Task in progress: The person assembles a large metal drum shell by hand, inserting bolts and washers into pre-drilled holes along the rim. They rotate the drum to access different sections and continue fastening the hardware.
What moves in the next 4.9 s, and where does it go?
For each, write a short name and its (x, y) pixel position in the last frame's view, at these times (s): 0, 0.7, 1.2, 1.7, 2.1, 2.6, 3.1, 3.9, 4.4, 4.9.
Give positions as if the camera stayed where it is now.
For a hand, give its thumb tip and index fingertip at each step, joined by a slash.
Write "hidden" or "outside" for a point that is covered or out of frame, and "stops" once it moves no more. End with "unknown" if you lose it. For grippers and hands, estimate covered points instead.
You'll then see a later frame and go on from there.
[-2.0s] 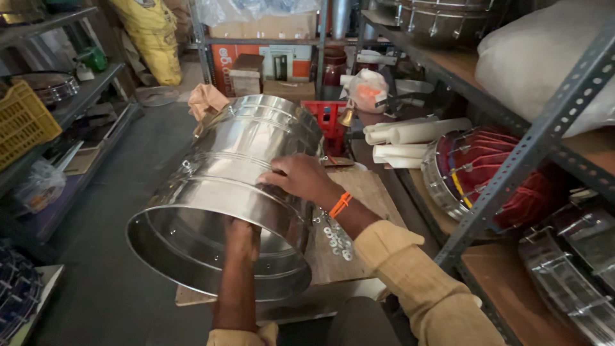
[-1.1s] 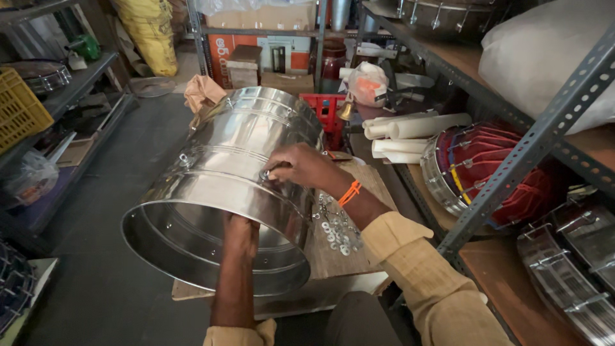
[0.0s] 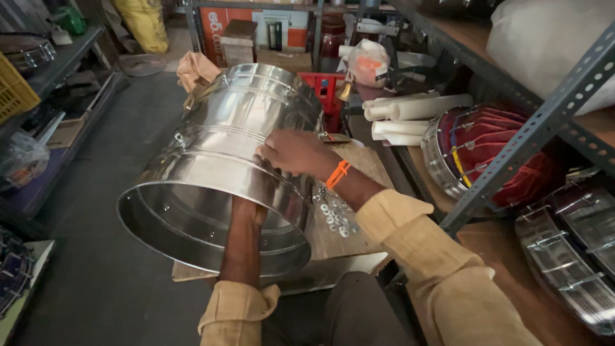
large shiny steel drum shell: (229, 165) (233, 164) (229, 160) (235, 159) (236, 159) (238, 160) (247, 154) (247, 155) (245, 157) (248, 150)
left hand: (255, 159)/(263, 157) (257, 160)/(270, 151) (261, 166)/(267, 156) (265, 173)/(267, 152) (264, 163)/(271, 154) (255, 165)/(259, 159) (272, 214)/(265, 192) (273, 191)/(262, 177) (273, 194)/(275, 193) (272, 190)/(272, 166)
right hand: (263, 150)/(275, 164) (262, 151)/(272, 156) (279, 158)/(273, 144) (281, 148)/(273, 148) (273, 160)/(274, 153) (264, 157)/(270, 144) (267, 157)/(275, 150) (262, 146)/(273, 150) (262, 150)/(276, 152) (261, 145)/(269, 149)

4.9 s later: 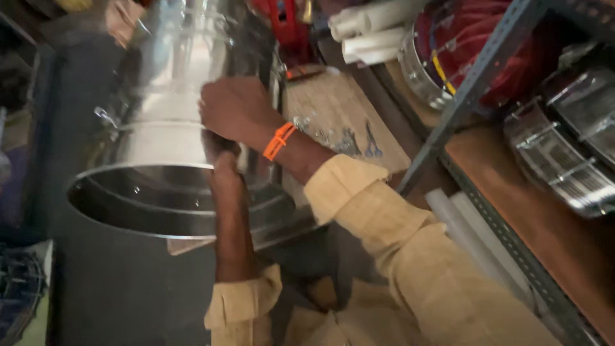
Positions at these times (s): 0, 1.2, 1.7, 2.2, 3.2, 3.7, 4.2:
large shiny steel drum shell: (187, 113) (207, 98) (220, 97) (217, 93) (213, 95) (216, 99) (207, 105)
left hand: (230, 152)/(223, 125) (227, 98)/(202, 97) (220, 104)/(195, 103) (217, 103)/(198, 105) (210, 99)/(199, 99) (217, 110)/(206, 104) (212, 101)/(196, 118)
right hand: (200, 103)/(213, 106) (255, 170)/(249, 133) (256, 169)/(249, 137) (255, 167)/(250, 136) (252, 165)/(252, 136) (255, 168)/(249, 138) (255, 173)/(248, 142)

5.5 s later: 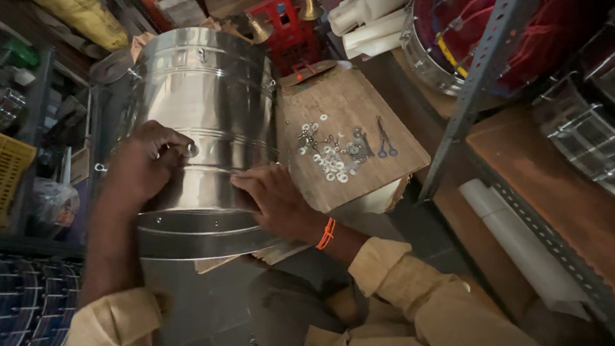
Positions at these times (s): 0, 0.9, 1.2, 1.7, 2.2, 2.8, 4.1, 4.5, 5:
large shiny steel drum shell: (195, 142) (180, 145) (164, 160) (173, 173) (173, 179) (170, 174) (140, 194) (154, 191) (165, 213)
steel eye bolt with washer base: (191, 150) (174, 157) (167, 160) (131, 162) stops
left hand: (182, 151)/(187, 141) (193, 157)/(192, 150) (173, 165)/(169, 151) (249, 244)/(245, 243) (290, 231)/(281, 231) (291, 236)/(279, 233) (224, 212)/(212, 204) (250, 206)/(238, 190) (282, 239)/(273, 227)
right hand: (253, 202)/(234, 180) (245, 207)/(233, 183) (256, 214)/(236, 186) (305, 235)/(305, 208) (336, 257)/(329, 249) (330, 253)/(328, 250) (332, 260)/(332, 253) (332, 257)/(328, 250) (328, 261)/(324, 256)

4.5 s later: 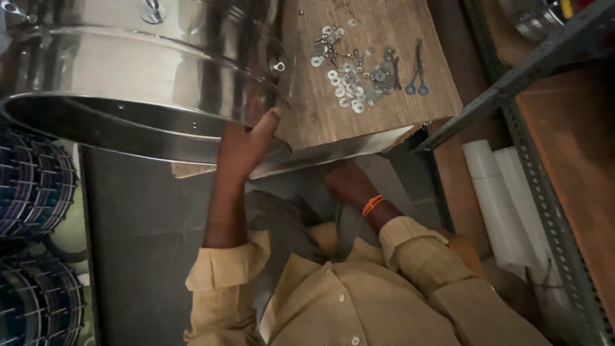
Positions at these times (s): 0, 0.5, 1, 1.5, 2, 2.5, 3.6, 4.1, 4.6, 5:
large shiny steel drum shell: (149, 53) (152, 90) (160, 101) (151, 37) (157, 31) (157, 27) (161, 11) (163, 10) (169, 12) (162, 16)
left hand: (275, 108)/(259, 83) (289, 154)/(281, 139) (279, 161)/(269, 139) (282, 156)/(264, 133) (285, 159)/(265, 132) (288, 159)/(266, 132) (288, 165)/(267, 138) (287, 164)/(268, 137) (289, 165)/(270, 139) (283, 160)/(268, 153)
right hand: (331, 183)/(328, 175) (327, 186)/(323, 181) (327, 182)/(326, 178) (320, 184)/(322, 183) outside/(249, 322) outside (342, 327)/(324, 278) (369, 289)/(348, 245) (381, 234)/(369, 195) (400, 178)/(397, 175)

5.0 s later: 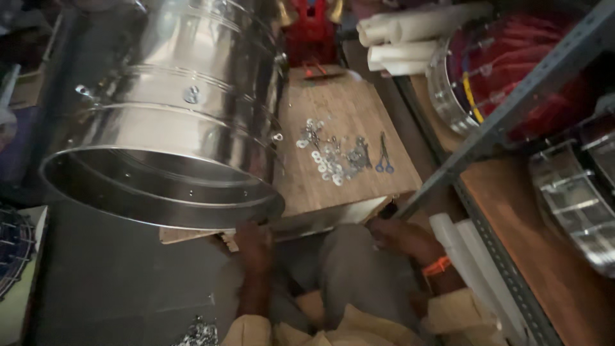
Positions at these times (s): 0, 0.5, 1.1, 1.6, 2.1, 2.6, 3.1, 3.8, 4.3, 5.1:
large shiny steel drum shell: (178, 108) (174, 99) (176, 104) (175, 102) (174, 102) (171, 103) (169, 101) (186, 157) stops
left hand: (269, 228)/(255, 221) (268, 222)/(258, 224) (271, 225)/(260, 220) (271, 224)/(253, 214) (272, 222)/(256, 213) (275, 218)/(256, 212) (274, 217)/(257, 208) (263, 231)/(251, 220) (263, 226)/(243, 212) (264, 226)/(247, 214)
right hand: (376, 241)/(373, 238) (362, 249)/(368, 245) (357, 251)/(365, 245) (354, 243)/(370, 244) (352, 237)/(364, 239) (351, 234)/(367, 241) (349, 231)/(368, 241) (351, 186)/(350, 179) (345, 187)/(341, 177) (336, 156)/(332, 149)

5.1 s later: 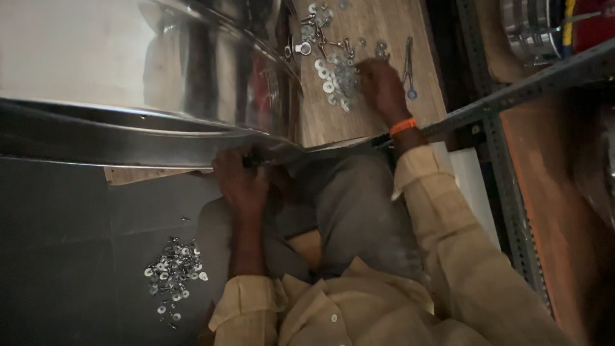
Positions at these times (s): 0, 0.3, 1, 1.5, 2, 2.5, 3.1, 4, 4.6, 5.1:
large shiny steel drum shell: (149, 62) (152, 59) (172, 60) (180, 44) (156, 52) (202, 32) stops
small steel bolt: hidden (345, 44) (368, 18) (345, 76) (321, 138) (297, 198) hidden hidden (320, 116) hidden
flat metal washer: hidden hidden hidden hidden hidden hidden (353, 99) (366, 102) (331, 115) (338, 120)
left hand: (264, 167)/(243, 152) (266, 170)/(245, 154) (271, 169)/(254, 158) (274, 176)/(252, 161) (267, 164)/(241, 148) (277, 177)/(300, 182) (325, 112)/(325, 93) (322, 100)/(321, 106) (320, 113)/(320, 114) (331, 129)/(334, 121)
right hand: (363, 77)/(360, 67) (353, 56)/(356, 47) (374, 16)/(369, 2) (330, 12)/(333, 10) (360, 53)/(360, 57) (299, 193)/(298, 191) (359, 110)/(367, 93) (370, 106)/(365, 99) (338, 117)/(338, 115) (342, 119)/(340, 114)

